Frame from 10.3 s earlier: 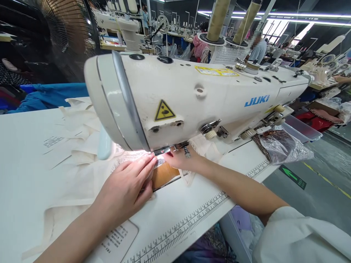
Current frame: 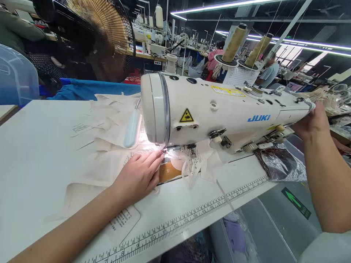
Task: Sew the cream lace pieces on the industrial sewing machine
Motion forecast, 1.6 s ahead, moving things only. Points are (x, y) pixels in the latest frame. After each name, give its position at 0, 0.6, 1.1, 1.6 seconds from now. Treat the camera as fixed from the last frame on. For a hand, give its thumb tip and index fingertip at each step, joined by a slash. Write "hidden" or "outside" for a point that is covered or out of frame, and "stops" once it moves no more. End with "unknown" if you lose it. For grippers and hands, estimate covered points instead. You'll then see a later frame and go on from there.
cream lace bra piece: (149, 148) (147, 150) (144, 147) (122, 153)
left hand: (157, 170)/(164, 158) (155, 166)/(162, 157) (152, 164)/(158, 157) (152, 153)/(153, 155)
right hand: (303, 110)/(298, 110) (310, 110)/(312, 105) unknown

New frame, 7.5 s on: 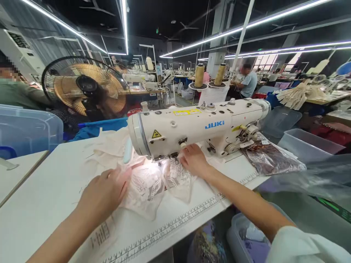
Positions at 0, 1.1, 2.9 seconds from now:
cream lace bra piece: (156, 181) (147, 164) hidden
left hand: (129, 179)/(133, 172) (147, 180)/(158, 171) unknown

